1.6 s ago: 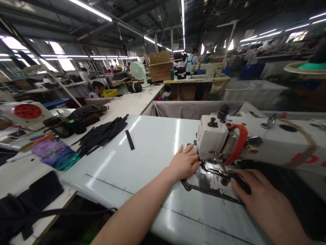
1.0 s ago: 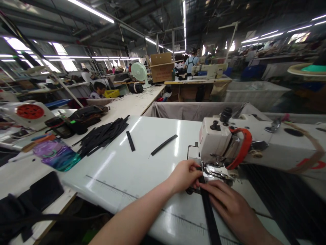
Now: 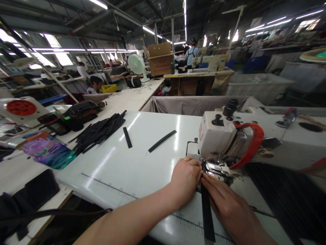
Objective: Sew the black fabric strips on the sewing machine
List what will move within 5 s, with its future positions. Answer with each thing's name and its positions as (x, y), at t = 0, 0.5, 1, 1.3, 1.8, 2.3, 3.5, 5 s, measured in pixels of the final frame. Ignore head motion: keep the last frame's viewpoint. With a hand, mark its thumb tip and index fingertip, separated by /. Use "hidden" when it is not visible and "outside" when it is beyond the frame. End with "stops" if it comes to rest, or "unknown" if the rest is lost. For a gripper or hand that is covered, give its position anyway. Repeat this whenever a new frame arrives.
black fabric strip: (206, 204) (208, 199) (204, 179) (203, 173) (204, 167) (204, 165) (185, 148) (205, 195)
left hand: (203, 170)/(202, 175) (204, 168)/(203, 175) (203, 170)/(204, 176) (203, 171)/(205, 176) (204, 170)/(205, 177) (204, 169)/(205, 177) (192, 153)/(190, 153) (204, 175)/(204, 175)
right hand: (217, 193)/(200, 179) (214, 186)/(201, 175) (219, 196)/(207, 199) (220, 189)/(205, 183) (217, 183)/(205, 175) (218, 184)/(205, 174) (218, 184)/(205, 176) (213, 185)/(205, 178)

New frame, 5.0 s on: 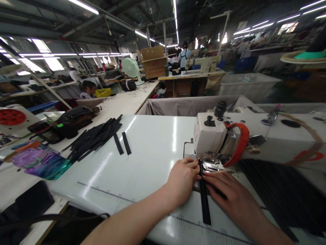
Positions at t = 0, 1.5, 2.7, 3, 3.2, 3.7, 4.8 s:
black fabric strip: (204, 194) (201, 167) (201, 166) (201, 165) (201, 164) (202, 166) (155, 146)
left hand: (202, 174)/(202, 174) (202, 170)/(201, 173) (201, 169)/(199, 172) (202, 169)/(199, 171) (201, 168)/(199, 171) (199, 165)/(199, 169) (197, 164)/(198, 163)
right hand: (210, 183)/(203, 177) (210, 178)/(202, 169) (210, 178)/(203, 171) (210, 178)/(202, 171) (211, 177)/(202, 171) (213, 178)/(204, 173) (214, 190)/(198, 181)

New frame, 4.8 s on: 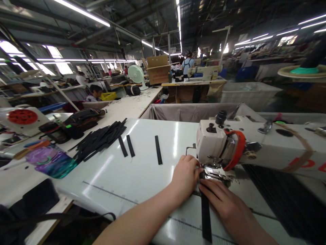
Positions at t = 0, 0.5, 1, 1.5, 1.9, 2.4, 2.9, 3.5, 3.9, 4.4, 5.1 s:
black fabric strip: (205, 208) (206, 206) (206, 208) (207, 206) (207, 200) (203, 180) (202, 171) (203, 170) (202, 169) (188, 155) (205, 196)
left hand: (198, 169)/(200, 168) (201, 175)/(201, 180) (201, 175)/(201, 181) (199, 174)/(201, 179) (201, 172)/(201, 179) (200, 175)/(202, 179) (202, 175)/(203, 179) (202, 173)/(202, 178) (201, 175)/(202, 178) (192, 157)/(191, 160) (203, 180)/(201, 184)
right hand: (215, 195)/(199, 186) (216, 196)/(200, 183) (215, 195)/(200, 183) (213, 194)/(200, 181) (218, 191)/(201, 180) (216, 192)/(205, 194) (215, 185)/(203, 177) (215, 185)/(203, 176) (214, 186)/(203, 178) (214, 186)/(205, 179) (211, 189)/(203, 184)

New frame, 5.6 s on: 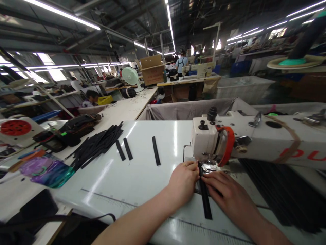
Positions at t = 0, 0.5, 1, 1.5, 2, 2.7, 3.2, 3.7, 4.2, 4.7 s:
black fabric strip: (204, 191) (203, 184) (201, 173) (201, 167) (201, 166) (201, 167) (201, 165) (195, 154) (189, 153) (192, 153)
left hand: (201, 176)/(201, 180) (200, 173)/(202, 175) (200, 175)/(201, 176) (201, 174)/(202, 172) (201, 175)/(201, 171) (202, 176)/(201, 173) (201, 177)/(199, 175) (190, 161)/(195, 157) (196, 165)/(198, 163) (197, 164)/(199, 162)
right hand: (208, 184)/(202, 182) (215, 188)/(205, 190) (215, 185)/(204, 185) (214, 180)/(201, 172) (215, 181)/(201, 174) (216, 180)/(208, 176) stops

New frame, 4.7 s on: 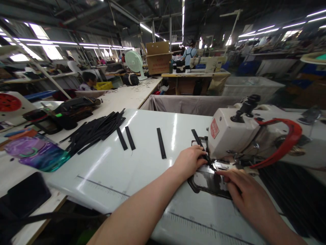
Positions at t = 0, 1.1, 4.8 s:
black fabric strip: (202, 148) (212, 163) (233, 179)
left hand: (207, 161)/(209, 159) (206, 160)/(210, 164) (201, 170)/(194, 155)

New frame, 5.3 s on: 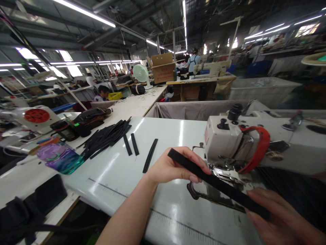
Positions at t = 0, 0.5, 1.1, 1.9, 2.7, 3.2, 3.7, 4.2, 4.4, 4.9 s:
black fabric strip: (215, 182) (207, 184) (140, 157) stops
black fabric strip: hidden hidden (300, 204) (218, 201) (214, 196) (215, 198) (214, 185) (212, 174) (212, 171) (212, 170)
left hand: (200, 184)/(199, 166) (195, 165)/(195, 166) (160, 143)/(159, 138) (202, 168)/(203, 162) (210, 180)/(211, 183) (212, 179)/(215, 181) (211, 178)/(214, 180) (211, 178)/(213, 182) stops

